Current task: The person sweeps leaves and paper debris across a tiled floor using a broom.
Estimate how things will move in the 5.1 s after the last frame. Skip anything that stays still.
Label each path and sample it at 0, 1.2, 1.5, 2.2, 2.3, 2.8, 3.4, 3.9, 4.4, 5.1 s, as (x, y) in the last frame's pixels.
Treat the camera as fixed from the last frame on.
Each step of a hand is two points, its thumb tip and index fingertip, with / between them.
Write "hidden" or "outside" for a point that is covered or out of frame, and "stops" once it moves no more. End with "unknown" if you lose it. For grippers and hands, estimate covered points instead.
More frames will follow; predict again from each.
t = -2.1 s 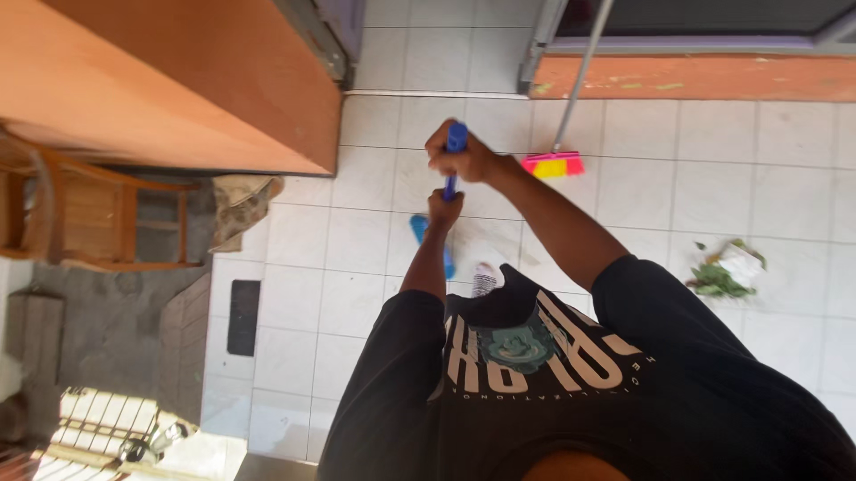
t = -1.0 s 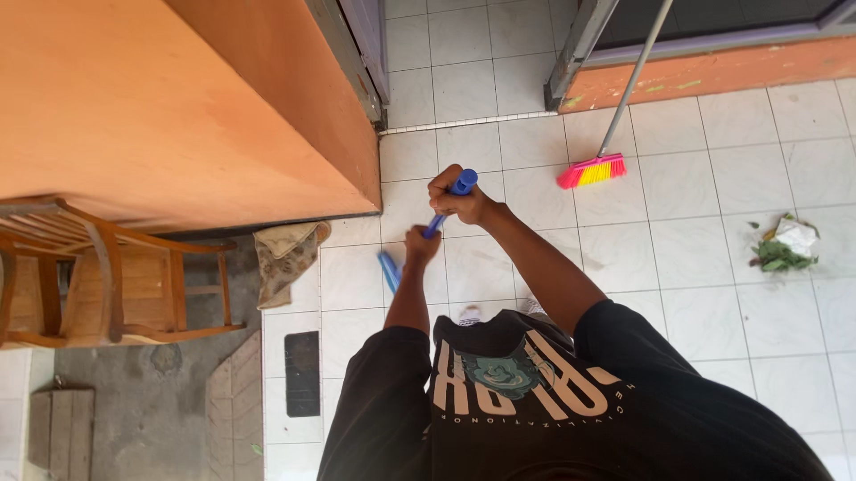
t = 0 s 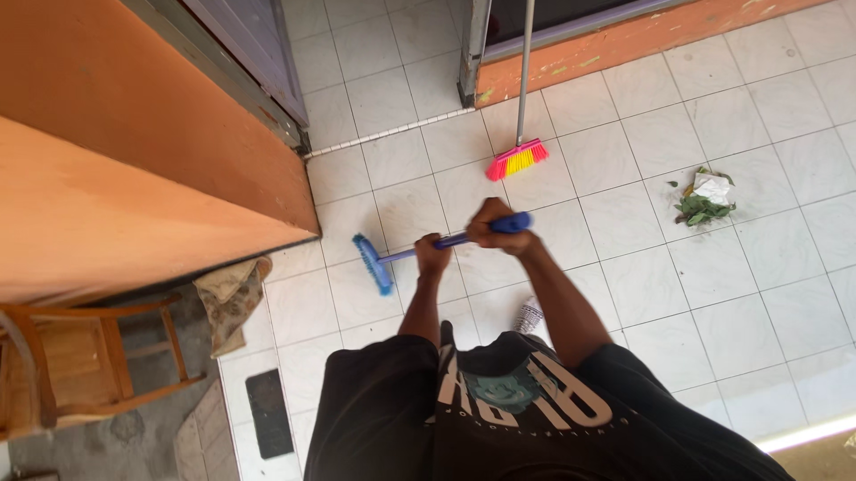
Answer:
blue broom: (441, 243) (605, 214) (675, 174) (827, 131) (803, 146) outside outside (656, 277) (630, 262) (371, 304)
left hand: (445, 240)/(443, 246) (585, 222)/(577, 224) (654, 190)/(645, 192) (782, 149)/(759, 165) (756, 163)/(748, 167) (834, 200)/(817, 193) (766, 192)/(761, 181) (629, 267)/(618, 267) (623, 237)/(620, 231) (379, 278)/(363, 285)
right hand: (483, 246)/(501, 234) (697, 166)/(706, 175) (800, 112)/(810, 124) outside outside outside outside (748, 277)/(763, 274) (647, 294)/(665, 288) (387, 294)/(397, 287)

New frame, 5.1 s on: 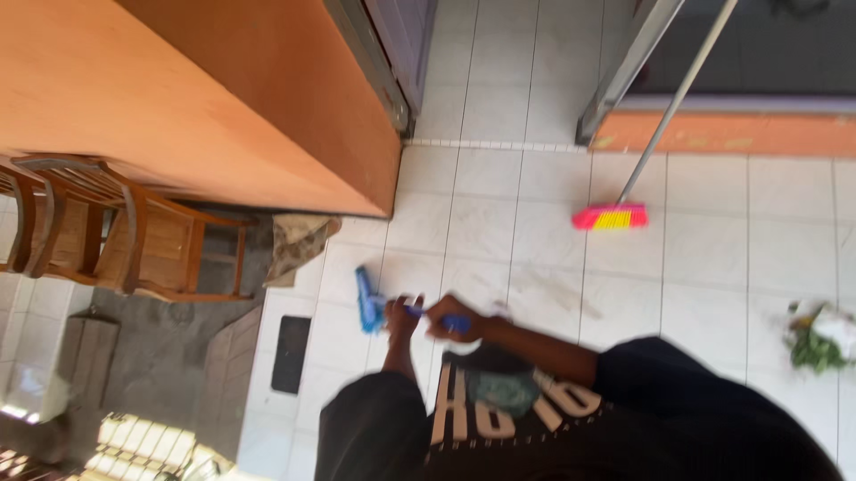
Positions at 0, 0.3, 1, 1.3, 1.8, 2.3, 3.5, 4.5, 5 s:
blue broom: (409, 310) (457, 256) (389, 266) (402, 275) (569, 294) (558, 287) (778, 324) outside outside
left hand: (426, 286)/(409, 285) (483, 255)/(477, 246) (424, 268)/(406, 275) (423, 280)/(418, 285) (577, 300)/(568, 293) (548, 282)/(538, 281) (738, 342)/(720, 333) outside (794, 343)/(779, 346)
right hand: (426, 313)/(438, 311) (436, 258)/(462, 261) (378, 280)/(388, 297) (419, 284)/(425, 295) (540, 302)/(557, 318) (616, 317)/(620, 326) outside outside outside

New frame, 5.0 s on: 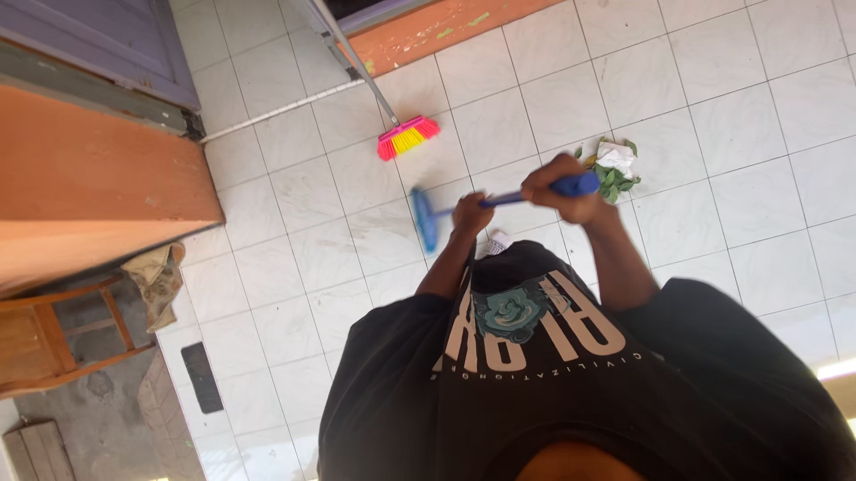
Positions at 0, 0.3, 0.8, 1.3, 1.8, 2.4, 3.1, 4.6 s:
blue broom: (488, 202) (534, 206) (490, 280) (614, 252) (801, 235) (703, 214) (647, 158) (832, 170)
left hand: (493, 200)/(489, 205) (536, 193)/(541, 192) (505, 266)/(487, 270) (607, 244)/(598, 247) (765, 232)/(743, 240) (680, 209)/(674, 212) (637, 166)/(627, 159) (796, 178)/(781, 175)
right hand: (528, 201)/(529, 203) (512, 265)/(546, 264) (539, 324)/(560, 311) (688, 268)/(707, 264) outside (793, 237)/(808, 240) (725, 176)/(731, 182) outside

